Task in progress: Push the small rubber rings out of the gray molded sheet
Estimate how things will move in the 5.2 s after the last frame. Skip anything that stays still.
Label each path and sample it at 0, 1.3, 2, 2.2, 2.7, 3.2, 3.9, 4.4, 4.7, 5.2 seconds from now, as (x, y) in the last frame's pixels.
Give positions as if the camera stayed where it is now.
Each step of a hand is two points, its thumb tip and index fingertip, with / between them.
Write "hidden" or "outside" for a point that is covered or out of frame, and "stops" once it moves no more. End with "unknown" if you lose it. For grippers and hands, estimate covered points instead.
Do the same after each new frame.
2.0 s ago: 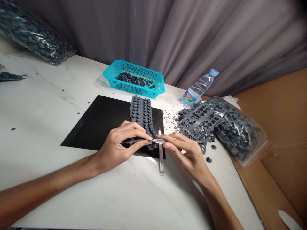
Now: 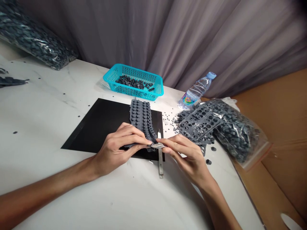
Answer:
right hand: (166, 150)/(158, 140) (164, 151)/(157, 140) (165, 151)/(157, 141) (166, 151)/(158, 140) (165, 152)/(157, 140) (165, 151)/(157, 140) (164, 150)/(157, 138) (165, 147)/(159, 137) (170, 146)/(164, 136) (166, 149)/(158, 137)

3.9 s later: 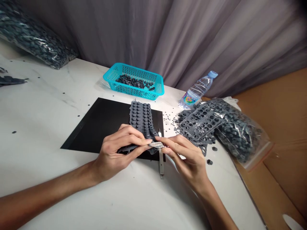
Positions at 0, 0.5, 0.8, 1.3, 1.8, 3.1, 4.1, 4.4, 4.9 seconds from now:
pink thread snips: (164, 146) (165, 144) (169, 144) (166, 145) stops
right hand: (164, 150)/(158, 138) (166, 147)/(160, 137) (171, 147)/(165, 136) (167, 149)/(159, 137) stops

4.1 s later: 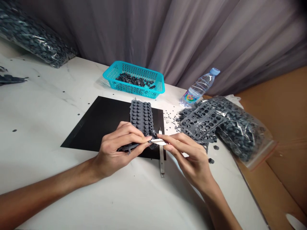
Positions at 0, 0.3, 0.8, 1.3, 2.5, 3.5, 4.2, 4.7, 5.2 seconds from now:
pink thread snips: (166, 143) (165, 144) (164, 144) (164, 143) (166, 144) (164, 144) (172, 136) (171, 135) (184, 135)
left hand: (148, 143)/(150, 142) (149, 143)/(150, 142) (149, 144)/(150, 142) (148, 143)/(148, 144) (148, 144)/(149, 143) (149, 144)/(150, 144) (151, 149)/(154, 145) (150, 151)/(154, 144) (150, 154)/(157, 144)
right hand: (167, 148)/(159, 136) (166, 148)/(159, 136) (166, 148)/(159, 136) (166, 148)/(159, 136) (168, 148)/(159, 136) (166, 148)/(158, 137) (173, 140)/(167, 129) (170, 135)/(171, 147) (164, 143)/(178, 142)

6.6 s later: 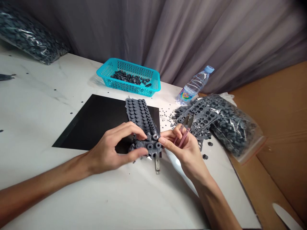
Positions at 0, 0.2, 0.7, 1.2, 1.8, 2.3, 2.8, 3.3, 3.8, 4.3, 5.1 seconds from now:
gray molded rubber sheet: (142, 126) (144, 130) (143, 131) (145, 126) (142, 122) (136, 117) (135, 116) (133, 114) (134, 112) (134, 113) (133, 115)
pink thread snips: (185, 134) (183, 134) (181, 134) (185, 131) (187, 130) (160, 138) (160, 138) (162, 134) (157, 136) stops
left hand: (146, 147)/(145, 137) (140, 131)/(133, 140) (143, 141)/(134, 149) (150, 142)/(155, 135) (146, 136)/(149, 126) (141, 125)/(142, 116) (140, 127)/(144, 116) (137, 121)/(138, 113) (140, 125)/(140, 114) (141, 128)/(139, 118) (142, 131)/(140, 120)
right hand: (162, 139)/(179, 138) (161, 139)/(178, 139) (162, 138)/(176, 139) (164, 134)/(179, 137) (186, 129)/(176, 139) (160, 144)/(156, 133) (162, 143)/(157, 134) (162, 139)/(157, 130) (159, 143)/(154, 133) (159, 142)/(155, 130) (160, 142)/(155, 130)

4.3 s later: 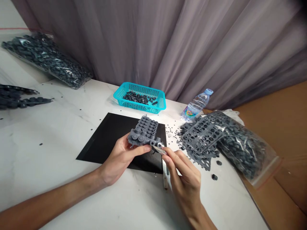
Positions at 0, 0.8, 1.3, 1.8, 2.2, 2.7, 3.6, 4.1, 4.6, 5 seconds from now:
gray molded rubber sheet: (145, 132) (145, 134) (146, 138) (145, 142) (146, 136) stops
pink thread snips: (165, 153) (165, 153) (171, 146) (174, 149) (173, 140) (164, 137) stops
white craft knife: (165, 169) (165, 169) (165, 169) (165, 169) (165, 169) (165, 169) (165, 169) (169, 168) (176, 170) (167, 169)
left hand: (151, 146)/(149, 136) (152, 149)/(150, 138) (151, 153)/(153, 143) (143, 159)/(146, 154) (145, 141)/(147, 142) (142, 144)/(133, 137) (146, 159)/(149, 153) stops
right hand: (167, 159)/(163, 148) (167, 159)/(163, 148) (173, 146)/(168, 155) (158, 149)/(171, 152) (157, 142)/(170, 144) (153, 142)/(164, 143) (159, 141)/(164, 138) (171, 156)/(178, 139) (177, 153)/(170, 148) (168, 155)/(169, 153)

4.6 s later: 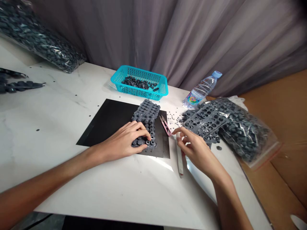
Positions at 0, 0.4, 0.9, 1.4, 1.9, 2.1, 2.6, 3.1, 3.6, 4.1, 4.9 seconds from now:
white craft knife: (179, 153) (171, 152) (181, 161) (179, 155) (178, 156) (178, 156) (176, 160) (182, 155) (179, 154) (178, 156) (194, 154)
left hand: (147, 145)/(149, 141) (147, 145)/(150, 141) (148, 145)/(149, 141) (149, 143)/(150, 142) (149, 142)/(151, 143) (149, 143)/(151, 142) (149, 144)/(148, 147) (149, 141)/(150, 145) (149, 143)/(153, 145) (149, 145)/(151, 146) (149, 132)/(150, 132)
right hand: (179, 139)/(171, 133) (170, 140)/(171, 138) (159, 148)/(159, 147) (157, 148)/(156, 147) (156, 148)/(156, 147) (156, 147)/(155, 147) (156, 148)/(156, 151) (158, 143)/(159, 143) (156, 144)/(157, 144) (156, 146)/(157, 148) (170, 136)/(166, 143)

